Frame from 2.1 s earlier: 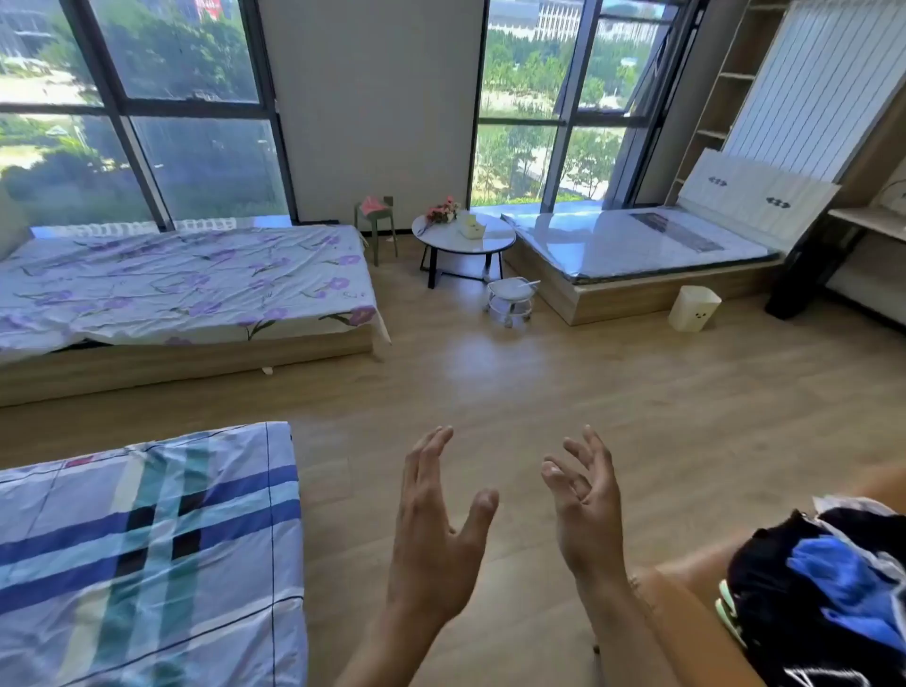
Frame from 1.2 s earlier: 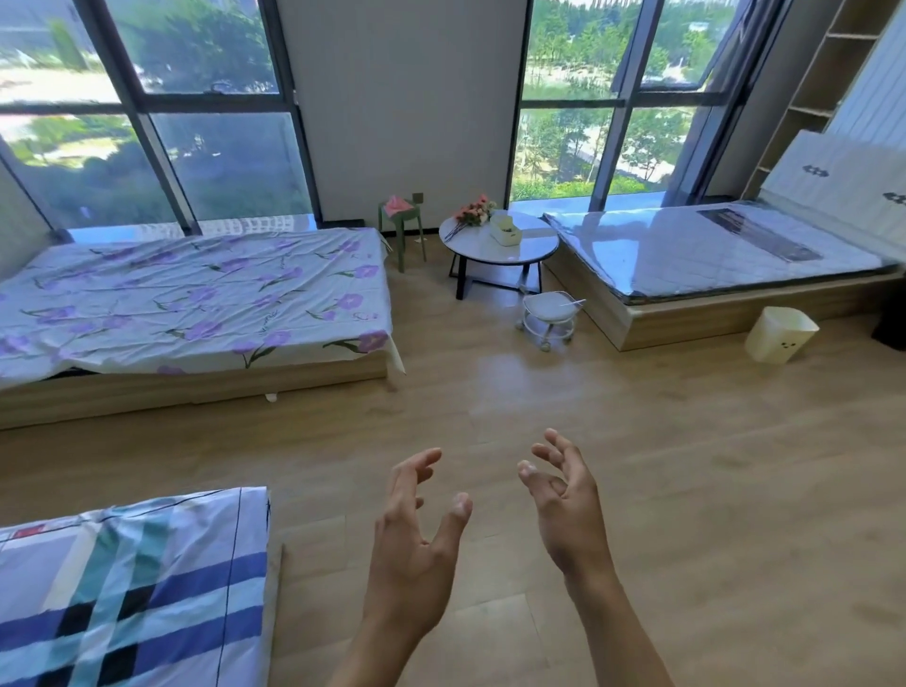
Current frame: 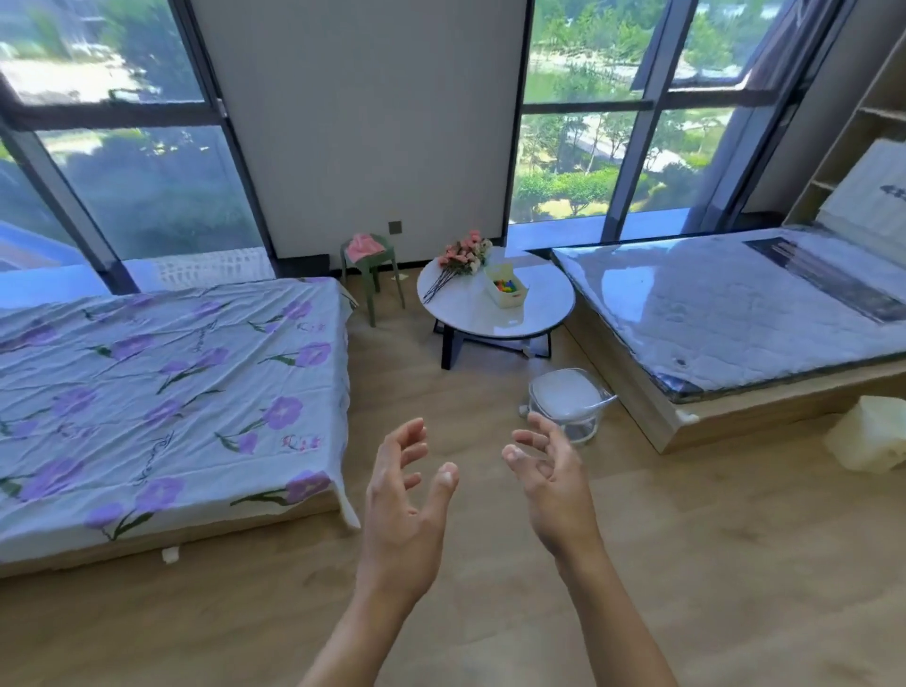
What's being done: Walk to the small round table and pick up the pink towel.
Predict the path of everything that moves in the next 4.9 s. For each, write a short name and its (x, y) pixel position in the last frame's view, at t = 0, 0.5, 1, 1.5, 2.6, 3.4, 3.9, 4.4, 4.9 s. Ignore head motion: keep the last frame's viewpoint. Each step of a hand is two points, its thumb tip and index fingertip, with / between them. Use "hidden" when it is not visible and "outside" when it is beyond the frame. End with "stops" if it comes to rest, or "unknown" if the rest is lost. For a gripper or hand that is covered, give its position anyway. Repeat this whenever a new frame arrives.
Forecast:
pink towel: (364, 246) (364, 246) (364, 246) (364, 246) (364, 246) (361, 245) (356, 195) (388, 154) (453, 180)
left hand: (455, 464)/(431, 419) (418, 269)/(403, 252) (397, 202)/(388, 194) (377, 158)/(373, 156) (335, 156)/(335, 158) (333, 181)/(334, 182) (344, 161)/(343, 163) (387, 137)/(385, 131) (447, 158)/(453, 149)
right hand: (509, 443)/(528, 408) (456, 295)/(467, 277) (423, 226)/(431, 218) (396, 178)/(399, 174) (354, 197)/(356, 198) (357, 233)/(364, 237) (359, 181)/(354, 178) (386, 134)/(385, 125) (461, 156)/(467, 147)

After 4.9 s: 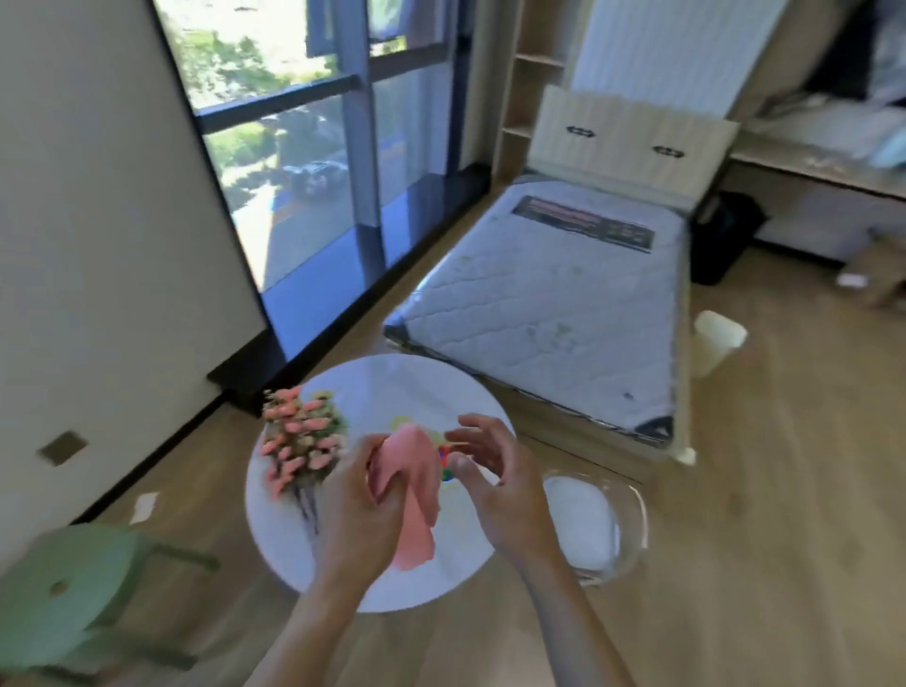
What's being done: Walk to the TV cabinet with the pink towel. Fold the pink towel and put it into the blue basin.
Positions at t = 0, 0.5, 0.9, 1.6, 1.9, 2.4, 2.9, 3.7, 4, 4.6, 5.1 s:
pink towel: (411, 486) (758, 532) outside outside outside outside outside outside outside outside outside
left hand: (398, 476)/(407, 449) (814, 520)/(825, 498) outside outside outside outside outside outside outside outside outside
right hand: (455, 458)/(455, 425) outside outside outside outside outside outside outside outside outside outside

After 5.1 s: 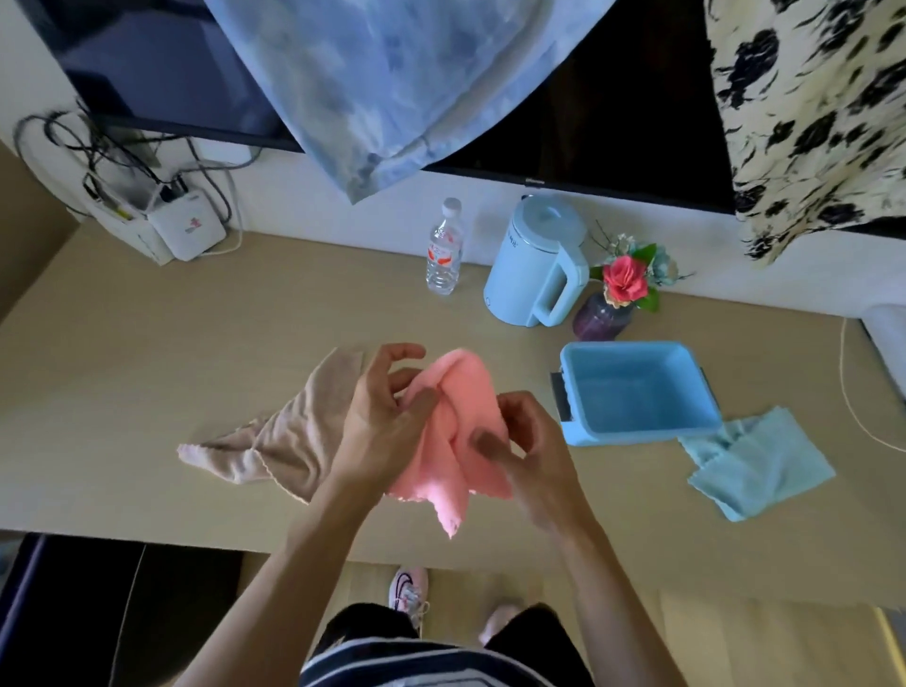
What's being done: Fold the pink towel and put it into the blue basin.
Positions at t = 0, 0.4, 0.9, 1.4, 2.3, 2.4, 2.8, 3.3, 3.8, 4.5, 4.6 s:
pink towel: (452, 432) (475, 364) (499, 351) (499, 397) (486, 323) (482, 313) (459, 435) (456, 479) (454, 474) (465, 449) (463, 449)
left hand: (429, 391)/(426, 355) (453, 340)/(448, 318) (492, 322)/(478, 328) (518, 301)/(479, 332) (400, 273)/(404, 278) (395, 271)/(400, 273) (388, 480)/(397, 469) (403, 450)/(403, 444) (407, 427)/(405, 419) (422, 458)/(435, 432) (425, 440)/(445, 419)
right hand: (475, 438)/(485, 417) (501, 326)/(500, 341) (514, 324)/(515, 304) (539, 319)/(555, 348) (583, 293)/(579, 289) (588, 301)/(583, 296) (527, 501)/(518, 495) (530, 477)/(533, 479) (527, 453)/(529, 456) (492, 519)/(499, 485) (476, 532)/(476, 494)

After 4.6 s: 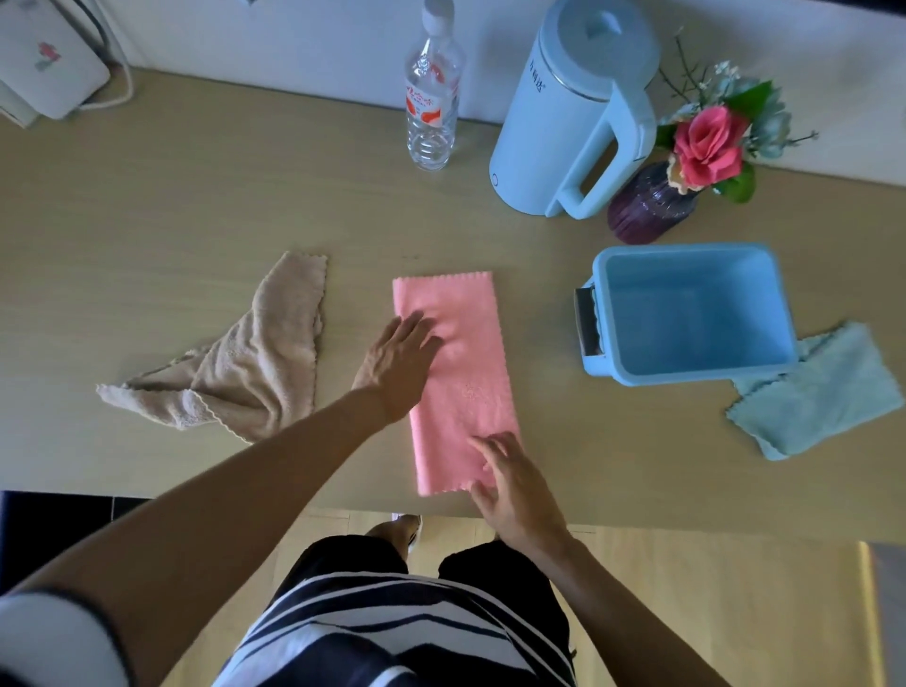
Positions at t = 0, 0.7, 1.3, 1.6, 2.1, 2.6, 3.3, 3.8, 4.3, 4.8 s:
pink towel: (457, 382) (457, 370) (456, 400) (453, 398) (455, 401) (471, 395) (471, 404) (553, 346) (775, 311) (694, 314)
left hand: (411, 371)/(435, 344) (429, 472)/(434, 424) (422, 398)/(412, 410) (417, 392)/(408, 400) (406, 394)/(404, 351) (451, 427)/(468, 387) (459, 407)/(462, 357) (559, 366)/(534, 323) (730, 296)/(747, 212) (688, 352)/(671, 291)
right hand: (471, 480)/(472, 435) (473, 432)/(478, 430) (483, 398)/(490, 402) (478, 387)/(488, 381) (492, 405)/(509, 380) (480, 448)/(484, 426) (485, 459)/(498, 413) (571, 375)/(638, 316) (820, 330)/(846, 278) (738, 326)/(725, 292)

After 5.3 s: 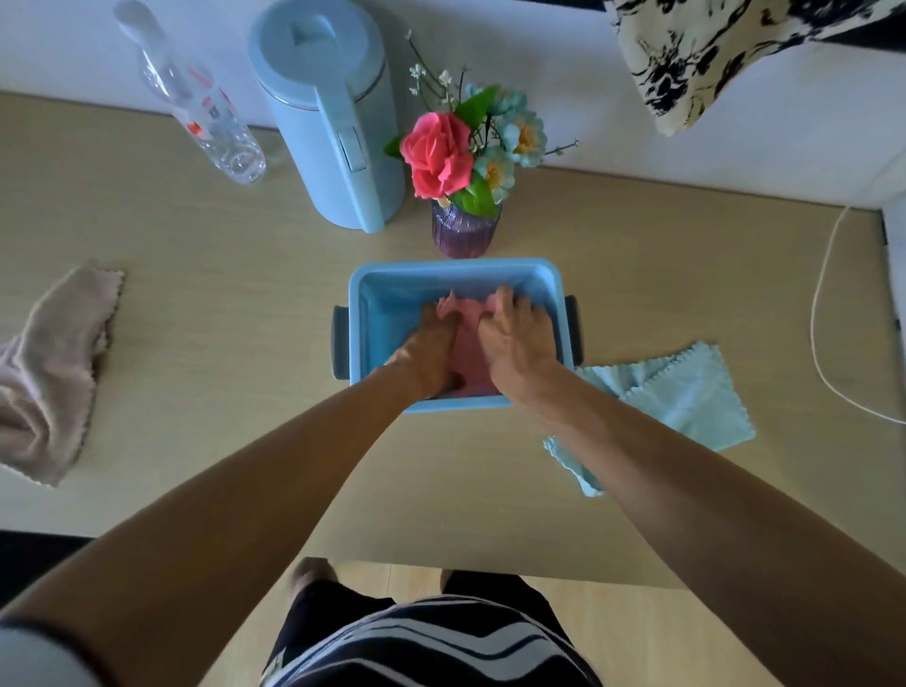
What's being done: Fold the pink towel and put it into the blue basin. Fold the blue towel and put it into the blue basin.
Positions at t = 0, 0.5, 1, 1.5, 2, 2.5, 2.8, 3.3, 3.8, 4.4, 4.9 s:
light blue towel: (675, 404) (675, 404) (675, 404) (653, 410) (659, 461) (417, 444) (263, 370) (194, 299) (163, 395) (236, 421) (251, 405)
left hand: (460, 384)/(461, 318) (463, 381)/(464, 314) (539, 381)/(530, 346) (549, 447)/(544, 413) (549, 489)/(562, 436) (323, 458)/(321, 373) (54, 380)/outside outside outside (127, 400)/(133, 396) (156, 347)/(162, 347)
right hand: (505, 346)/(484, 304) (490, 334)/(482, 314) (633, 371)/(645, 369) (596, 454)/(601, 439) (771, 447)/(772, 430) (295, 471)/(279, 512) (175, 304)/(38, 342) (233, 231)/(221, 212) (241, 482)/(215, 468) (315, 438)/(318, 452) (335, 383)/(329, 399)

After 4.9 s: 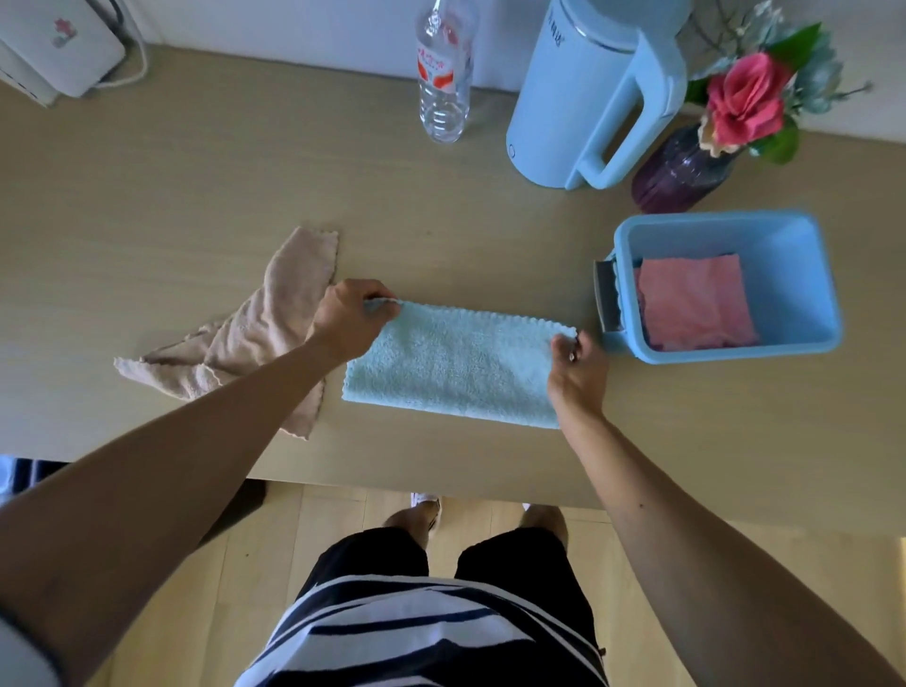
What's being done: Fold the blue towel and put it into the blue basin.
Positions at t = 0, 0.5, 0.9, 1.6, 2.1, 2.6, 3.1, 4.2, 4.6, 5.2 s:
light blue towel: (460, 364) (458, 353) (466, 345) (464, 352) (475, 375) (472, 362) (472, 364) (474, 374) (547, 289) (851, 246)
left hand: (395, 304)/(394, 305) (433, 377)/(428, 360) (412, 360)/(447, 318) (433, 451)/(452, 397) (451, 397)/(444, 407) (433, 349)/(420, 363) (425, 354)/(424, 311) (465, 360)/(450, 340) (544, 315)/(524, 276) (771, 252)/(772, 153)
right hand: (560, 340)/(564, 355) (506, 391)/(512, 355) (494, 436)/(503, 398) (475, 420)/(484, 423) (496, 393)/(491, 378) (513, 350)/(523, 364) (515, 335)/(539, 328) (498, 408)/(544, 355) (542, 326)/(605, 272) (845, 283)/(847, 216)

